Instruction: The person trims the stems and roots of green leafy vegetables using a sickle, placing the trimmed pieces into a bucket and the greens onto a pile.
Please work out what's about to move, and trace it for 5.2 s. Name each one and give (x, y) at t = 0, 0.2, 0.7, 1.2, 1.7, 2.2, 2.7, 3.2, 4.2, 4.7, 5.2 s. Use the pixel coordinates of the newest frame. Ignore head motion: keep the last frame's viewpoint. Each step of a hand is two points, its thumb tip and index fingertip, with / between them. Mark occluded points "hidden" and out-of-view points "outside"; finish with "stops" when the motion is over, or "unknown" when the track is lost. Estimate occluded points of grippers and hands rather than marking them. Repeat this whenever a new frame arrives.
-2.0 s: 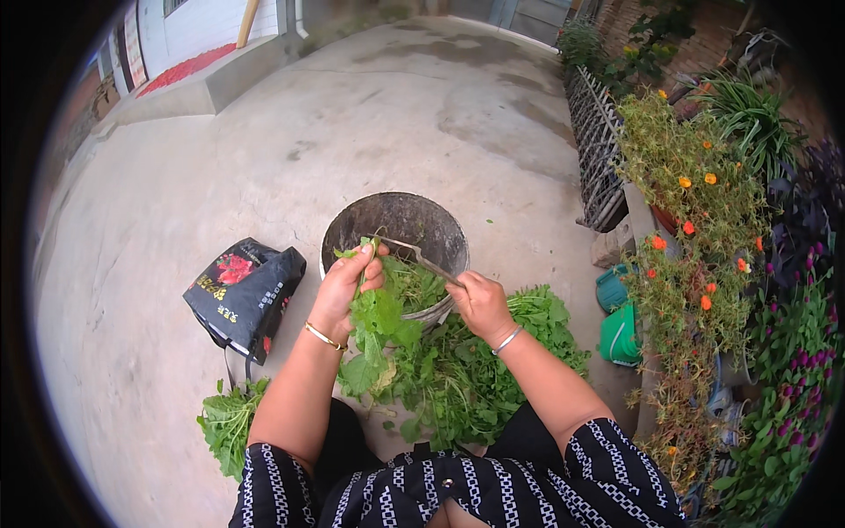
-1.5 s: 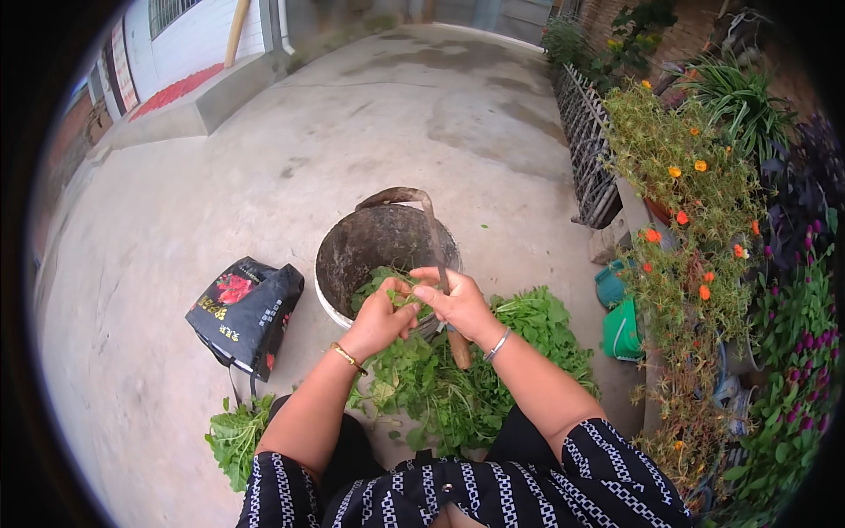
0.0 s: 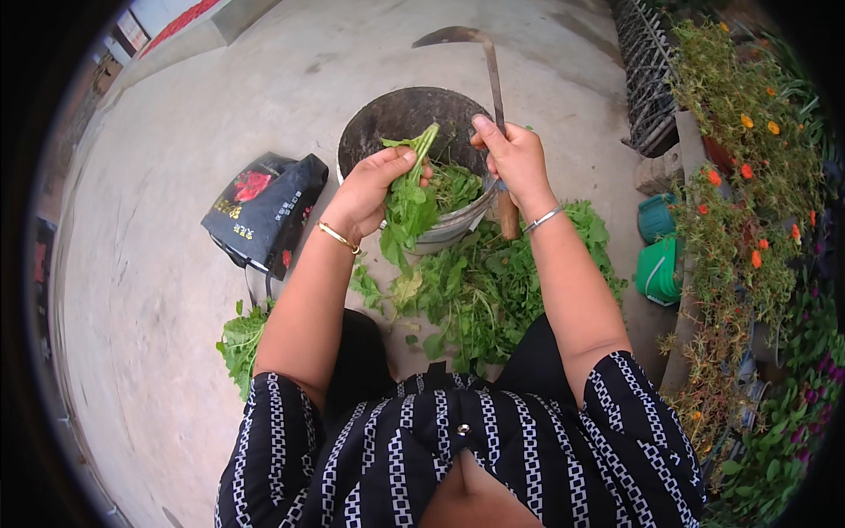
sickle with wooden handle: (496, 103) (468, 114) (474, 109) (216, 256) (443, 181) (515, 273) (519, 280) (580, 175) (499, 123) (507, 109) (473, 147)
small leafy green plant: (409, 201) (415, 215) (423, 187) (217, 333) hidden hidden hidden hidden hidden hidden hidden
large long-stemmed leafy green plant: hidden hidden hidden hidden hidden hidden (481, 299) (483, 289) (460, 212) (448, 193) (414, 192)
left hand: (414, 154)/(425, 158) (424, 160)/(443, 171) (437, 164)/(436, 145) (218, 326)/(214, 314) (370, 221)/(379, 210) (467, 303)/(463, 309) (488, 289)/(490, 296) (485, 229)/(483, 243) (440, 124)/(424, 111) (438, 126)/(453, 133) (418, 110)/(434, 121)
right hand: (471, 127)/(474, 135) (445, 141)/(439, 139) (443, 143)/(444, 143) (210, 276)/(207, 271) (409, 159)/(402, 150) (497, 277)/(494, 272) (502, 287)/(497, 282) (544, 196)/(541, 183) (473, 136)/(475, 135) (499, 124)/(495, 146) (480, 164)/(485, 188)

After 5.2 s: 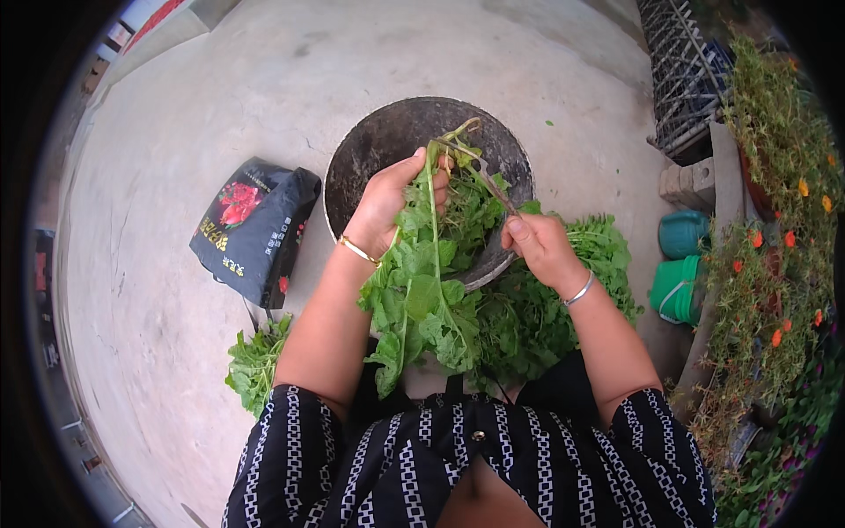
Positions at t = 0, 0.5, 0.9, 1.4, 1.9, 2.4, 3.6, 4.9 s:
sickle with wooden handle: (498, 193) (486, 185) (538, 153) (478, 166) (504, 142) (555, 141) (475, 195) (574, 275)
large long-stemmed leafy green plant: (425, 264) (438, 262) (440, 268) (424, 283) (439, 262) (460, 273) (270, 247) hidden
left hand: (427, 148)/(449, 164) (426, 140)/(448, 155) (455, 166)/(473, 188) (464, 188)/(470, 216) (464, 188)/(467, 190) (486, 222)/(473, 206) (215, 228)/(222, 183) (467, 320)/(469, 307)
right hand: (507, 222)/(509, 245) (497, 212)/(501, 238) (499, 187)/(493, 178) (492, 206)/(490, 191) (490, 177)/(488, 157) (508, 169)/(512, 181) (423, 245)/(420, 232) (540, 275)/(520, 259)

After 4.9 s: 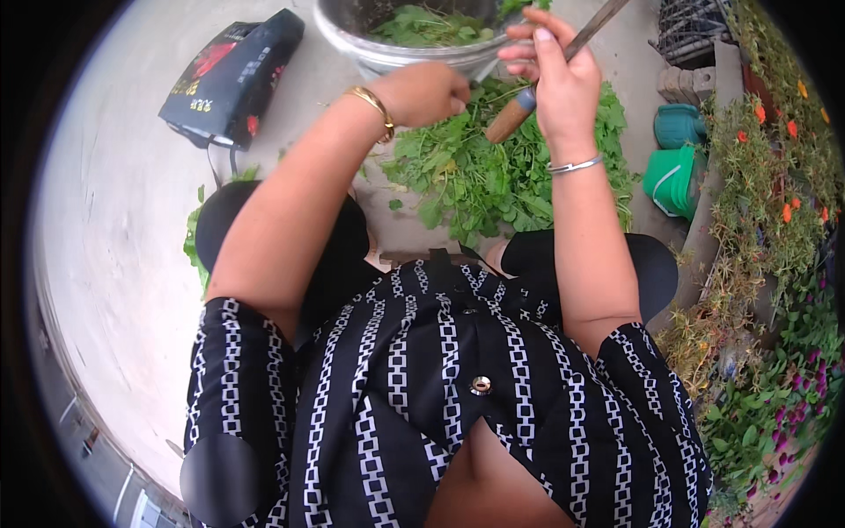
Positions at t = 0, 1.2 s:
sickle with wooden handle: (582, 38) outside
left hand: (457, 107)/(458, 100) outside
right hand: (544, 34)/(522, 19) outside/(596, 10)

